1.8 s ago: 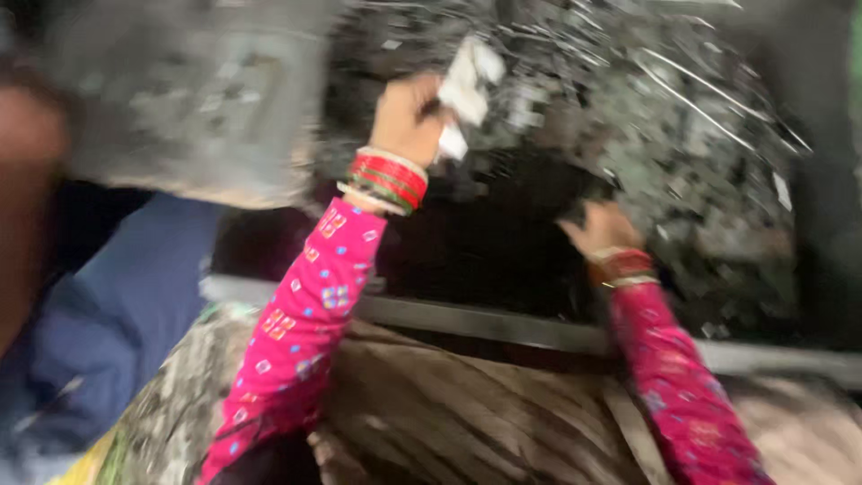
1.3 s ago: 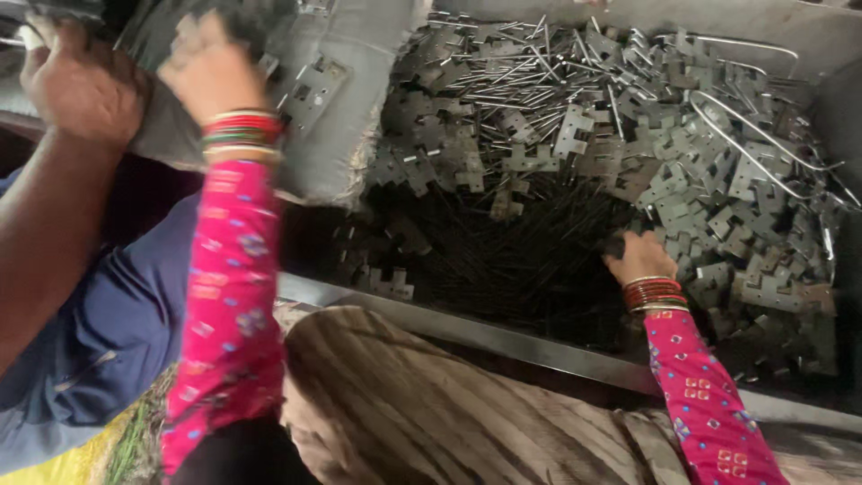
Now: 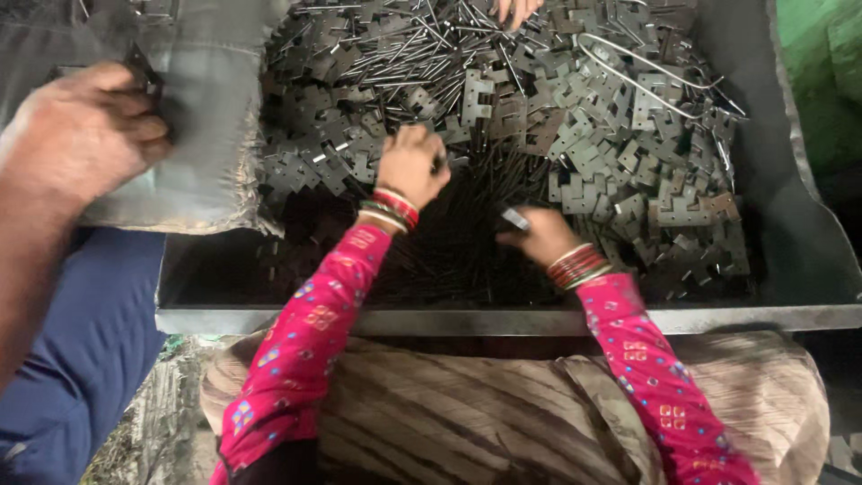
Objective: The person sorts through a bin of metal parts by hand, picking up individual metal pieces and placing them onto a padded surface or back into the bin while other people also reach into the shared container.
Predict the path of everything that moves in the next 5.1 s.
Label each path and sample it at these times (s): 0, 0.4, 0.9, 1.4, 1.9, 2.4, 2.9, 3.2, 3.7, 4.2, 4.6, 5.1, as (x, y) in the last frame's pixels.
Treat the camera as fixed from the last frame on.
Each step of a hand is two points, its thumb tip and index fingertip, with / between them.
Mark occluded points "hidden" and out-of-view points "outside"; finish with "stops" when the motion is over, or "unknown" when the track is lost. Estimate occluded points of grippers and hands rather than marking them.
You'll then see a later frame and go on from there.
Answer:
notched steel hinge leaf: (438, 162) (446, 181) (413, 131) (124, 110) (145, 123) stops
notched steel hinge leaf: (515, 220) (574, 200) (427, 111) (143, 105) (166, 130) stops
notched steel hinge leaf: hidden hidden hidden hidden hidden (380, 148) (415, 132) (430, 93) (513, 206) (277, 29) (202, 44) (112, 62)
notched steel hinge leaf: hidden hidden hidden hidden (663, 198) (573, 189) (545, 194) (589, 209) (523, 206) (290, 27) (219, 44) (132, 64)
left hand: (442, 172)/(435, 154) (437, 143)/(448, 154) (404, 127)/(402, 101) (152, 100)/(138, 76) (394, 160)/(394, 154) (399, 172)/(402, 161) (401, 124)/(397, 111) (405, 124)/(410, 93) (510, 229)/(503, 211) (285, 66)/(273, 59) (180, 32)/(155, 15) (375, 165)/(373, 164)
right hand: (503, 239)/(509, 226) (562, 184)/(542, 186) (523, 208)/(542, 196) (564, 206)/(583, 194) (686, 179)/(665, 188) (565, 181)/(575, 194) (524, 211)/(522, 204) (606, 172)/(597, 173) (539, 193)/(520, 207) (545, 202)/(567, 181) (547, 205)/(565, 188) (712, 156)/(647, 160)

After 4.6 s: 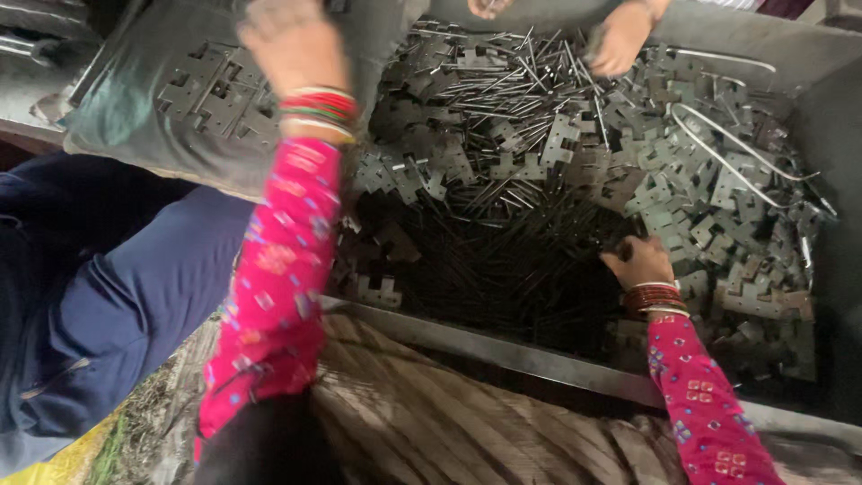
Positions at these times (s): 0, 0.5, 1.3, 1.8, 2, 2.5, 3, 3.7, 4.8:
notched steel hinge leaf: (336, 46) (254, 46) (254, 46) (254, 46) (254, 46) (254, 46) (254, 46) hidden hidden
notched steel hinge leaf: (353, 49) (273, 52) (273, 52) (273, 52) (273, 52) (273, 52) (273, 52) hidden hidden
notched steel hinge leaf: hidden (425, 158) (539, 233) (530, 222) (540, 232) (574, 216) (314, 68) (250, 113) (250, 113)
notched steel hinge leaf: hidden (747, 250) (613, 225) (611, 231) (548, 235) (584, 214) (329, 66) (272, 120) (272, 120)
notched steel hinge leaf: hidden hidden hidden hidden hidden hidden hidden (413, 151) (497, 166)
notched steel hinge leaf: hidden hidden hidden hidden hidden hidden (645, 221) (730, 238) (605, 237)
left hand: (316, 31)/(300, 13) (444, 182)/(442, 180) (543, 193)/(562, 184) (543, 213)/(526, 211) (543, 249)/(538, 235) (546, 244)/(568, 206) (322, 106)/(315, 90) (426, 178)/(426, 182) (500, 165)/(496, 144)
right hand: (602, 256)/(623, 244) (805, 248)/(731, 236) (592, 234)/(597, 237) (604, 228)/(583, 225) (571, 230)/(553, 235) (638, 233)/(658, 224) (628, 242)/(656, 224) (756, 249)/(723, 227) (595, 249)/(604, 243)

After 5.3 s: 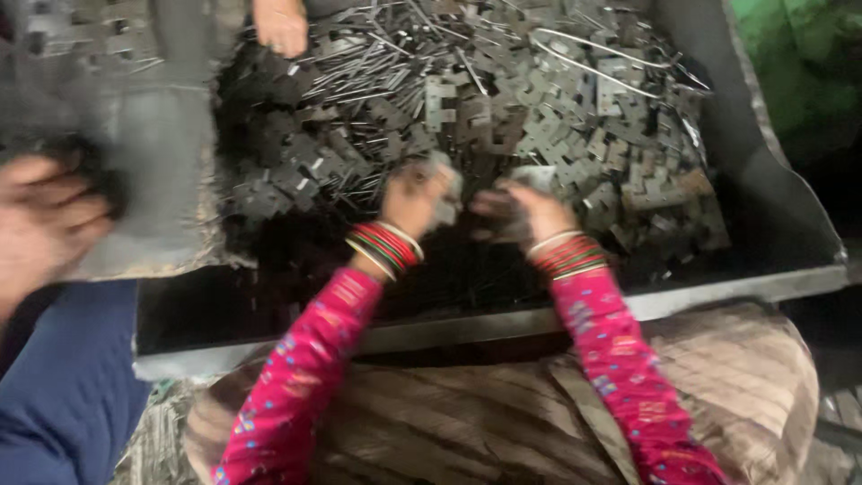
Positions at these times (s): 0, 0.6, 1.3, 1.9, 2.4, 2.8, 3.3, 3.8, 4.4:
notched steel hinge leaf: (442, 189) (125, 88) (89, 175) (89, 175) (89, 175) hidden hidden hidden hidden
notched steel hinge leaf: (529, 189) (133, 79) (113, 177) (113, 177) (113, 177) hidden hidden hidden hidden
notched steel hinge leaf: hidden hidden hidden (280, 172) (370, 163) (401, 153) (258, 96) (30, 187) (30, 187)
notched steel hinge leaf: hidden hidden (597, 162) (505, 185) (520, 197) (559, 201) (269, 93) (50, 189) (50, 189)
notched steel hinge leaf: hidden hidden hidden hidden hidden hidden hidden (554, 212) (573, 174)
left hand: (447, 175)/(442, 171) (140, 136)/(118, 101) (290, 171)/(285, 168) (313, 177)/(309, 173) (365, 113)/(378, 117) (395, 168)/(395, 151) (257, 145)/(237, 127) (285, 138)/(262, 119) (285, 183)/(285, 187)
right hand: (520, 184)/(503, 190) (579, 184)/(612, 176) (633, 175)/(633, 144) (502, 190)/(508, 186) (515, 203)/(524, 195) (548, 190)/(534, 186) (532, 202)/(561, 197) (544, 210)/(566, 198) (551, 173)/(554, 180)

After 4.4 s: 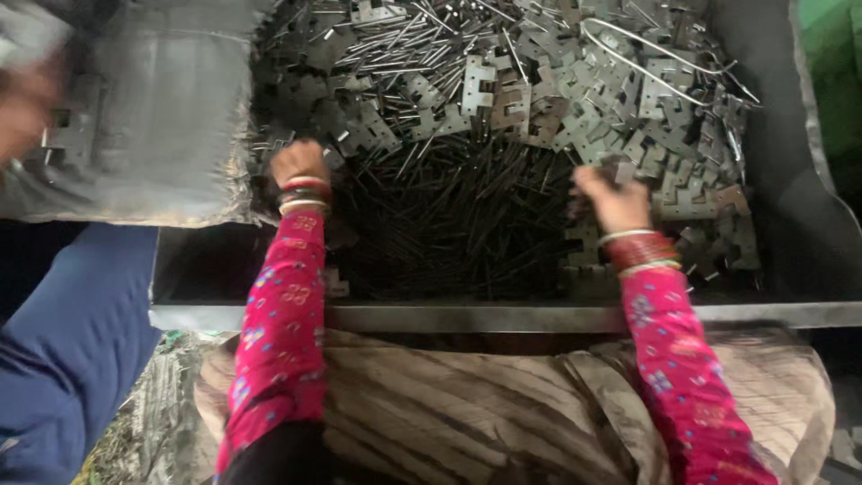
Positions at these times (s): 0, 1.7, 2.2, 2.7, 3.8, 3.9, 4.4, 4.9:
notched steel hinge leaf: (310, 145) (418, 136) (147, 69) (134, 114) stops
notched steel hinge leaf: (609, 178) (434, 119) (155, 60) (152, 116) stops
notched steel hinge leaf: hidden hidden hidden (353, 164) (403, 163) (400, 153) (419, 171) (398, 143)
notched steel hinge leaf: hidden hidden hidden hidden (462, 226) (473, 222) (459, 238) (574, 186)
left hand: (311, 154)/(311, 158) (410, 126)/(415, 115) (162, 106)/(137, 64) (360, 184)/(348, 170) (401, 166)/(387, 154) (399, 156)/(390, 144) (415, 172)/(409, 166) (395, 134)/(397, 133)
right hand: (586, 174)/(586, 181) (524, 198)/(542, 189) (588, 212)/(616, 203) (592, 214)/(616, 203) (479, 239)/(473, 225) (483, 236)/(478, 222) (473, 249)/(466, 235) (578, 161)/(566, 158)

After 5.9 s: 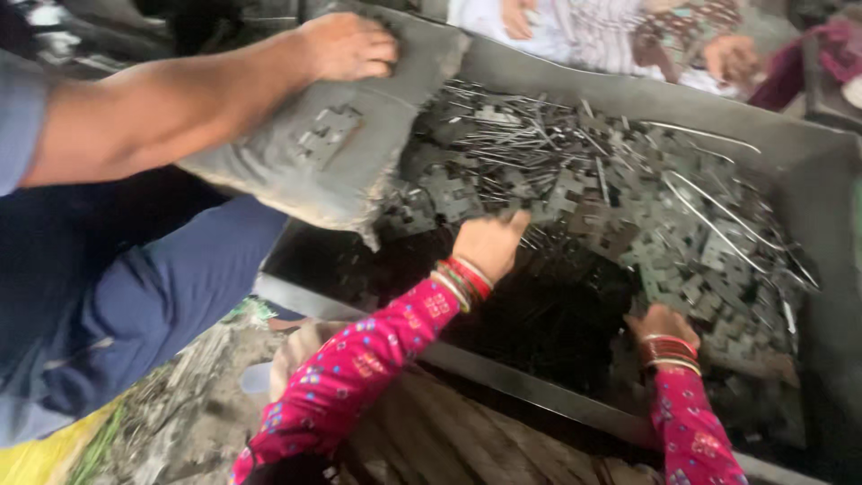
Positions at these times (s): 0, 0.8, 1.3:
notched steel hinge leaf: (516, 216) (389, 119) (322, 131)
notched steel hinge leaf: (525, 216) (401, 119) (338, 137)
left hand: (507, 233)/(515, 217) (404, 139)/(398, 138) (423, 218)/(420, 218)
right hand: (623, 316)/(646, 315) (612, 316)/(627, 308) (675, 279)/(639, 283)

